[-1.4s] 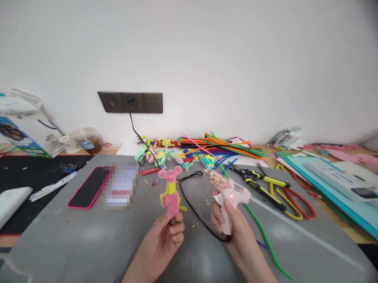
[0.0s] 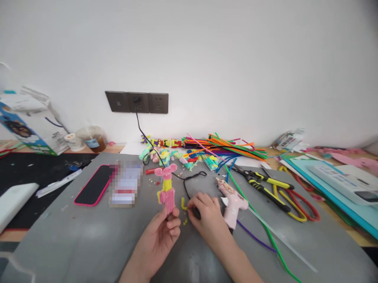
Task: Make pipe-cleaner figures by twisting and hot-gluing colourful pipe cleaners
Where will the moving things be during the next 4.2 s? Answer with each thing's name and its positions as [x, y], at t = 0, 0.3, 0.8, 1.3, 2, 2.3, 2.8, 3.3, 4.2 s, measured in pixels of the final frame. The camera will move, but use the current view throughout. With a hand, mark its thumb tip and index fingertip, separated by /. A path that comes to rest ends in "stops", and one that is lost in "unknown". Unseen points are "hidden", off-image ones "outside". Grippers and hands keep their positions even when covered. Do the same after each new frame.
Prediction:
pink and yellow pipe-cleaner figure: [167, 188] [167, 188] [167, 189] [178, 193] [185, 201] [186, 204] [187, 206] [187, 209] [188, 213]
short bent yellow pipe cleaner: [184, 207] [188, 203] [195, 214] [200, 192] [194, 191] [195, 193] [197, 194] [198, 196] [199, 200]
left hand: [167, 210]/[170, 209] [169, 210]/[170, 208] [172, 209]/[171, 209] [181, 214]/[181, 218] [184, 222]/[186, 229] [184, 225]/[186, 231] [185, 229]/[187, 235] [184, 228]/[187, 235] [185, 234]/[187, 242]
right hand: [194, 209]/[188, 211] [194, 206]/[193, 207] [194, 213]/[198, 215] [200, 198]/[203, 202] [197, 195]/[199, 201] [199, 196]/[203, 203] [201, 199]/[206, 204] [200, 201]/[206, 206] [200, 201]/[208, 212]

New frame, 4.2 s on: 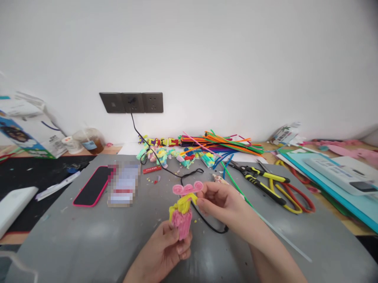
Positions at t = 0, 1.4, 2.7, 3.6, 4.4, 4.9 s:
pink and yellow pipe-cleaner figure: [183, 210] [178, 209] [180, 216] [173, 203] [167, 205] [168, 207]
short bent yellow pipe cleaner: [191, 197] [188, 198] [191, 208] hidden hidden hidden
left hand: [179, 230]/[183, 238] [174, 225]/[180, 228] [173, 237]/[179, 238] [171, 218]/[173, 217] [154, 217]/[156, 216] [156, 218]/[155, 209]
right hand: [192, 197]/[201, 208] [190, 198]/[192, 198] [192, 207]/[197, 211] [196, 195]/[197, 193] [201, 192]/[199, 194] [197, 195]/[195, 197]

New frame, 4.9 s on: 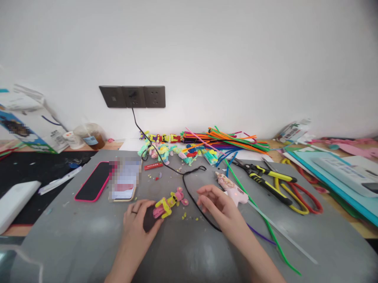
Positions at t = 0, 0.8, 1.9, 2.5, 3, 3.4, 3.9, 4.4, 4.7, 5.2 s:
pink and yellow pipe-cleaner figure: [169, 204] [171, 209] [164, 196] stops
bundle of colourful pipe cleaners: [224, 140] [224, 140] [224, 140] [224, 140] [221, 138] [223, 134] [227, 133] [230, 130] [232, 129] [239, 122]
left hand: [157, 215]/[156, 205] [154, 216]/[155, 219] [151, 212]/[146, 205] [167, 194]/[167, 191] [166, 138]/[165, 142] [180, 132]/[178, 128] [209, 134]/[206, 127] [205, 133]/[206, 129] [210, 143]/[209, 139] unknown
right hand: [200, 194]/[197, 195] [204, 192]/[199, 195] [299, 185]/[289, 187] [226, 143]/[226, 138] [208, 137]/[206, 133] [215, 133]/[214, 129] [218, 131]/[215, 129] unknown

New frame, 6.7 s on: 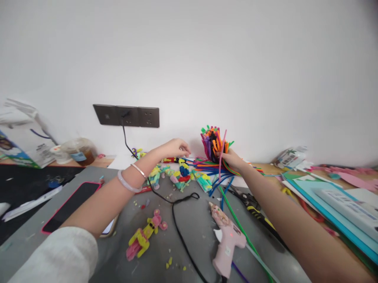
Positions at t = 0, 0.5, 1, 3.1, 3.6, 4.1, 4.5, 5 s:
pink hot glue gun: [229, 235] [229, 235] [229, 235] hidden [239, 224] [241, 256] [202, 229] [188, 224]
bundle of colourful pipe cleaners: [219, 152] [224, 145] [217, 158] [222, 164] stops
left hand: [188, 155]/[190, 156] [150, 158]/[154, 160] [165, 185]/[168, 188] [149, 257]/[157, 269] [152, 250]/[162, 258] [135, 251]/[134, 233] [130, 249]/[131, 245] [131, 252]/[129, 248]
right hand: [212, 149]/[211, 147] [217, 145]/[218, 146] [207, 156]/[208, 151] unknown

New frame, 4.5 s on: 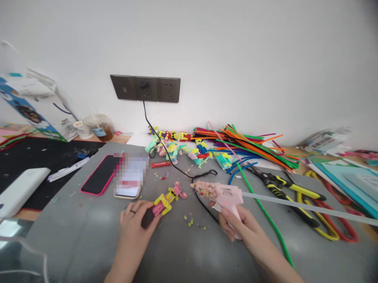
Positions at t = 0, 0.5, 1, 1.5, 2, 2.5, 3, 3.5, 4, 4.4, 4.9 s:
pink hot glue gun: [225, 197] [210, 191] [207, 190] [208, 190] [209, 195] [235, 195] [233, 200] stops
tiny yellow pipe-cleaner snippet: hidden hidden hidden hidden hidden hidden [186, 217] [186, 217] [185, 218] [199, 190] [182, 192]
left hand: [155, 210]/[155, 207] [156, 212]/[153, 209] [155, 214]/[153, 211] [153, 215]/[152, 211] [154, 214]/[152, 211] [155, 211]/[152, 210] [157, 213]/[152, 210] [150, 211]/[149, 211] [150, 212]/[150, 212] [151, 214]/[150, 215] [155, 213]/[153, 214]
right hand: [222, 205]/[229, 229] [207, 198]/[211, 216] [205, 197]/[209, 216] [204, 198]/[209, 216] [204, 205]/[206, 214] [230, 203]/[227, 218] [232, 213]/[227, 220] [207, 219]/[205, 225] [194, 217]/[188, 221] [201, 190]/[199, 197] [187, 192]/[184, 197]

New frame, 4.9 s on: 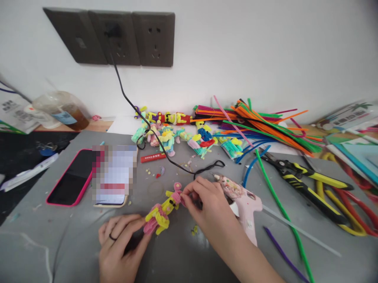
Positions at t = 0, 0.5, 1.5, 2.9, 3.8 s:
pink and yellow pipe-cleaner figure: [164, 211] [165, 211] [167, 212] [166, 212] [144, 213]
left hand: [147, 224]/[145, 224] [148, 224]/[146, 223] [148, 224]/[147, 222] [148, 224]/[148, 222] [127, 234]/[125, 238]
right hand: [187, 193]/[184, 201] [191, 195]/[187, 200] [197, 193]/[194, 198] [188, 193]/[186, 202] unknown

